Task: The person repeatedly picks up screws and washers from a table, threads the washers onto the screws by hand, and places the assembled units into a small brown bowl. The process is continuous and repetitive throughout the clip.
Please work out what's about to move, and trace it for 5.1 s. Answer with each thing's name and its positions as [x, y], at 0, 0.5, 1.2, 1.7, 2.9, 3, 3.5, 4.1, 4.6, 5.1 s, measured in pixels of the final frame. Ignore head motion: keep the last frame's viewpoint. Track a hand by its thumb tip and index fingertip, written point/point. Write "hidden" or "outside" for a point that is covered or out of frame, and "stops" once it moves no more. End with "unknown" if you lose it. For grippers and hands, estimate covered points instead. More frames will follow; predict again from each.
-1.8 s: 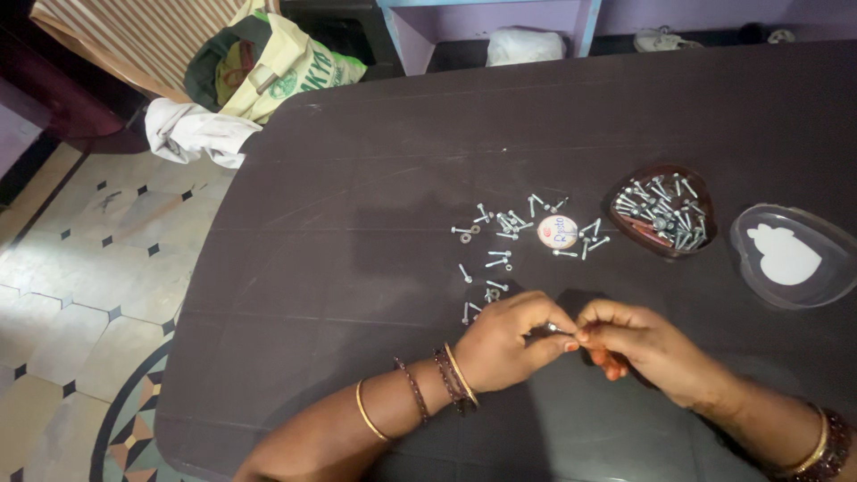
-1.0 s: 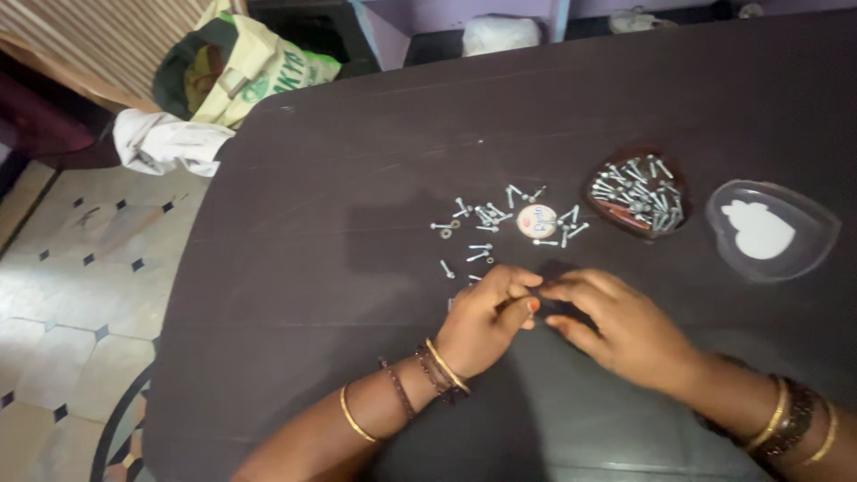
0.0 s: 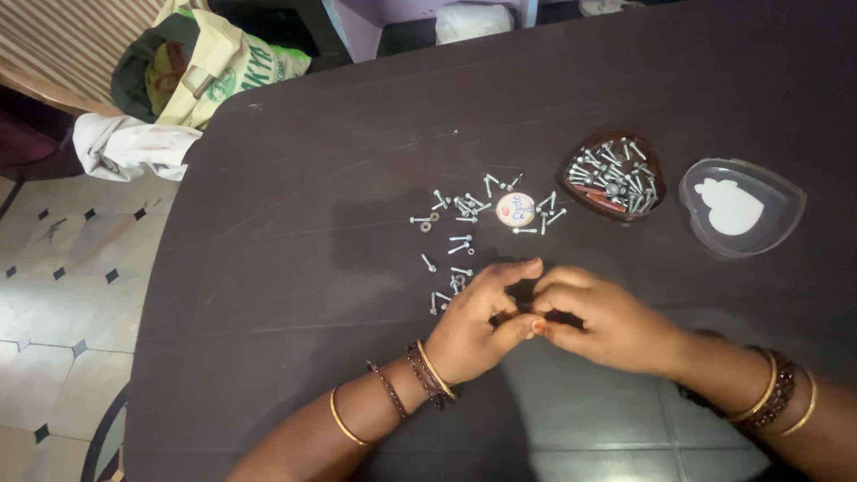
small silver screw: [609, 209] [658, 164] hidden hidden hidden hidden hidden hidden hidden hidden
small silver screw: [556, 216] [556, 216] [556, 216] hidden [503, 276] [498, 267] [530, 293] [520, 282] stops
flat metal washer: hidden [553, 305] [553, 305] [553, 305] [553, 305] [553, 305] [534, 284] [521, 280] [516, 288] [512, 287]
left hand: [534, 326]/[534, 269] [515, 295]/[509, 254] [506, 271]/[505, 249] [487, 269]/[499, 255] [501, 287]/[494, 275] [495, 280]/[488, 272] [520, 303]/[517, 294] [510, 292]/[506, 291] [507, 291]/[503, 283] [505, 288]/[501, 281]
right hand: [539, 333]/[537, 318] [657, 175]/[654, 157] [624, 163]/[620, 146] [575, 247]/[550, 214] [540, 310]/[538, 290] [544, 326]/[537, 302] [536, 282]/[532, 279] [536, 286]/[519, 270] [533, 294]/[518, 276] [529, 298]/[516, 269]

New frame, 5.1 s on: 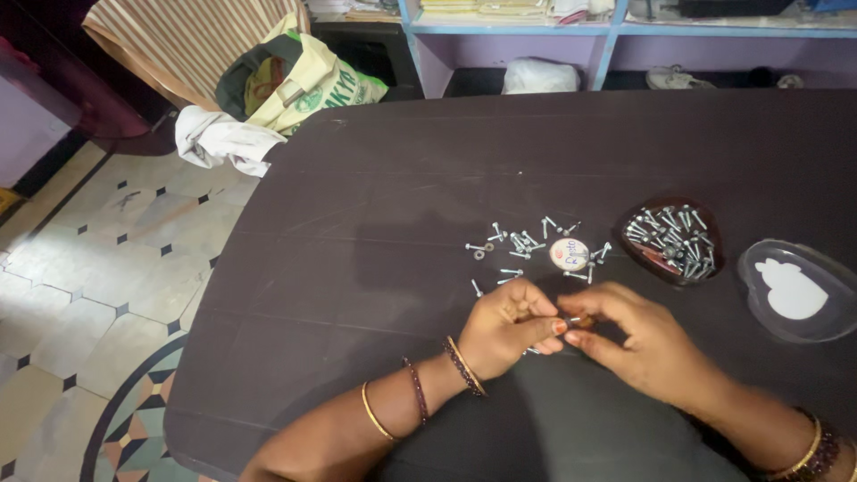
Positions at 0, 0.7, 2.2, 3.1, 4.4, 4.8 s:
left hand: [554, 322]/[551, 314] [562, 324]/[562, 331] [561, 321]/[559, 332] [559, 313]/[555, 330] [555, 317]/[545, 327] [555, 321]/[544, 328]
right hand: [578, 336]/[569, 306] [577, 332]/[576, 317] [573, 338]/[578, 327] [569, 335]/[574, 325] [571, 326]/[564, 323] [566, 325]/[560, 340]

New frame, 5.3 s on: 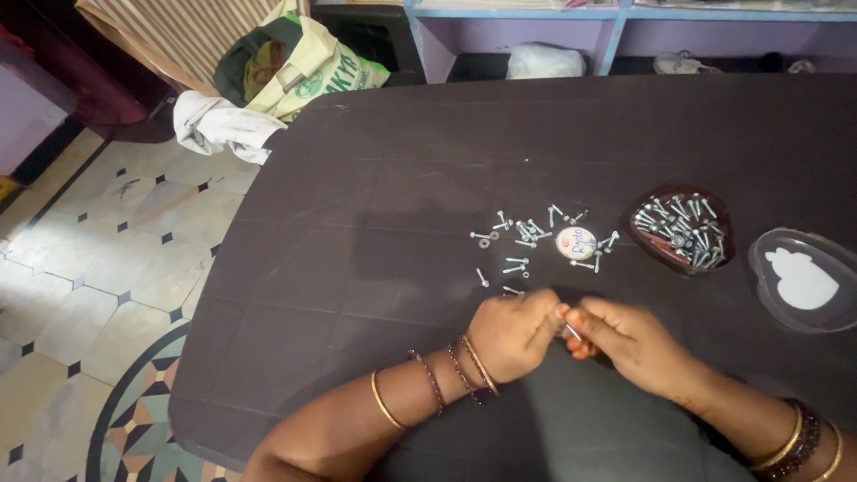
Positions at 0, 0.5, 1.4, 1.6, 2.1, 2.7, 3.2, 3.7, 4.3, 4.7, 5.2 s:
small silver screw: [572, 331] [568, 307] [579, 316] [639, 243] hidden hidden hidden hidden hidden hidden hidden
flat metal washer: hidden hidden [574, 316] [635, 245] hidden hidden hidden hidden hidden hidden hidden
small silver screw: [514, 269] [514, 269] [514, 269] [514, 269] [514, 269] [514, 269] [525, 285] [537, 303] [567, 312] [733, 192] [699, 195]
left hand: [565, 312]/[549, 319] [566, 311]/[556, 312] [573, 322]/[563, 320] [576, 324]/[565, 315] [548, 295]/[543, 290] [472, 245]/[485, 235] [510, 283]/[522, 269] [535, 308]/[540, 291] [563, 311]/[566, 273] [562, 308]/[574, 286] [544, 295]/[562, 283]
right hand: [572, 314]/[568, 333] [575, 318]/[576, 302] [593, 322]/[581, 309] [654, 252]/[654, 235] [698, 220]/[702, 219] [688, 221]/[698, 221] [630, 274]/[627, 269] [561, 345]/[549, 323] [581, 317]/[572, 304] [733, 196]/[735, 185] [723, 209]/[712, 195]

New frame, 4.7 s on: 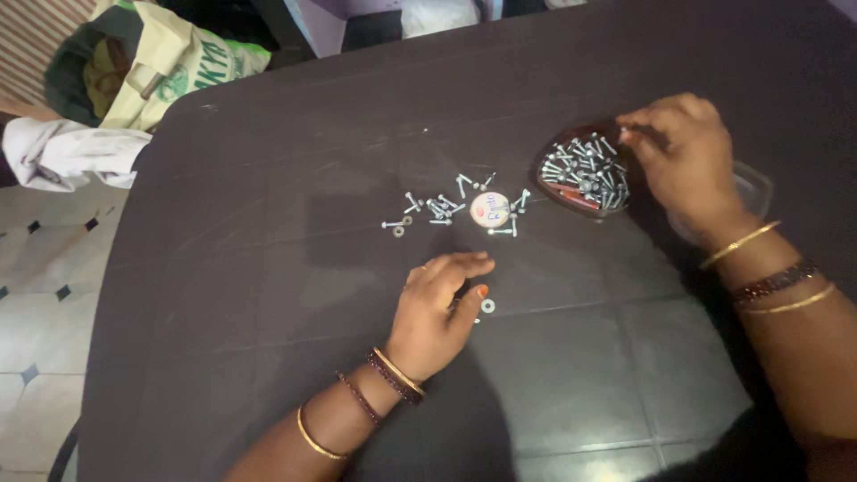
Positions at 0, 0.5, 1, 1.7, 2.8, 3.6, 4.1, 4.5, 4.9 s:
small silver screw: [624, 131] [598, 139] hidden hidden hidden hidden hidden hidden hidden
small silver screw: [501, 232] [501, 232] [498, 247] [494, 270] [538, 306] [538, 306] hidden hidden hidden
silver screw with nut: [514, 225] [514, 225] [514, 225] [514, 225] [514, 225] [501, 247] [492, 262] [484, 281] [486, 283]
left hand: [480, 289]/[487, 264] [460, 280]/[475, 264] [424, 267]/[442, 252] [450, 283]/[446, 281] [452, 261]/[457, 251] [442, 261]/[449, 246] [485, 296]/[473, 272] [480, 289]/[474, 280] [471, 288]/[478, 273]
right hand: [623, 136]/[623, 124] [620, 149]/[608, 137] [511, 274]/[484, 236] [515, 300]/[487, 287] [620, 173]/[622, 160] [519, 244]/[497, 215] [505, 280]/[500, 269] [498, 298]/[488, 276] [497, 301]/[494, 283]

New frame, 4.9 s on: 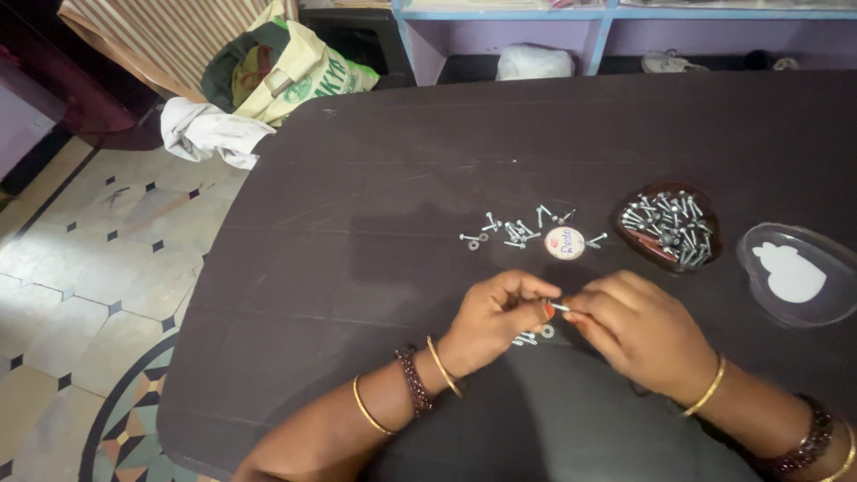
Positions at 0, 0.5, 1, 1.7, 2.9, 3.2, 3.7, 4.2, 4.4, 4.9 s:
left hand: [545, 308]/[554, 295] [563, 330]/[567, 312] [559, 324]/[562, 306] [553, 313]/[555, 298] [555, 320]/[557, 303] [556, 326]/[563, 308] [556, 325]/[560, 305] [559, 333]/[570, 314] [551, 315]/[556, 296] [555, 322]/[559, 303]
right hand: [572, 324]/[572, 307] [590, 326]/[586, 330] [581, 331]/[585, 326] [577, 323]/[579, 307] [577, 335]/[574, 311] [577, 331]/[583, 323] [583, 323]/[581, 310] [580, 314]/[574, 333] [574, 325]/[575, 311] [580, 316]/[580, 318]

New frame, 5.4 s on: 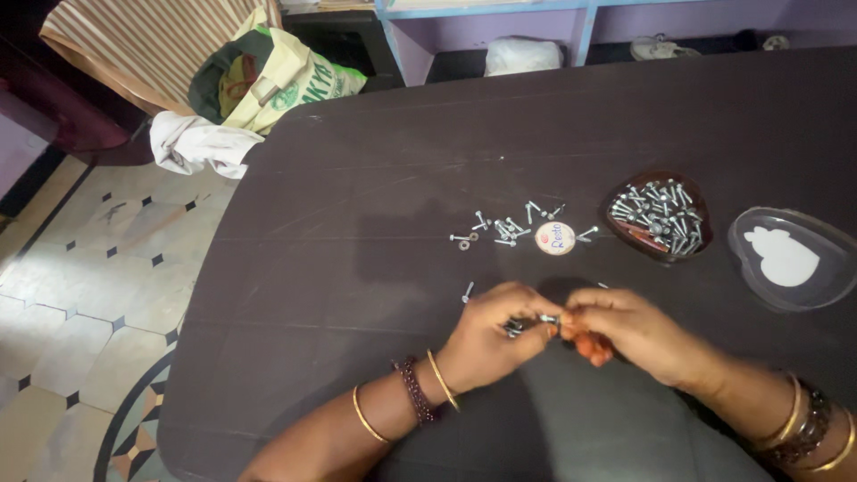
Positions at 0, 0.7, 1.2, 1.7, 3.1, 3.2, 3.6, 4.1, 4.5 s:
left hand: [550, 331]/[558, 313] [550, 336]/[563, 318] [548, 321]/[550, 302] [555, 335]/[556, 317] [549, 326]/[553, 312] [543, 316]/[544, 302] [548, 334]/[552, 319] [548, 318]/[545, 307] [545, 315]/[540, 308]
right hand: [567, 316]/[563, 336] [575, 321]/[568, 334] [568, 321]/[572, 311] [576, 317]/[572, 333] [566, 310]/[559, 325] [566, 309]/[559, 314] [569, 322]/[563, 339] [569, 323]/[571, 314] [565, 316]/[567, 310]

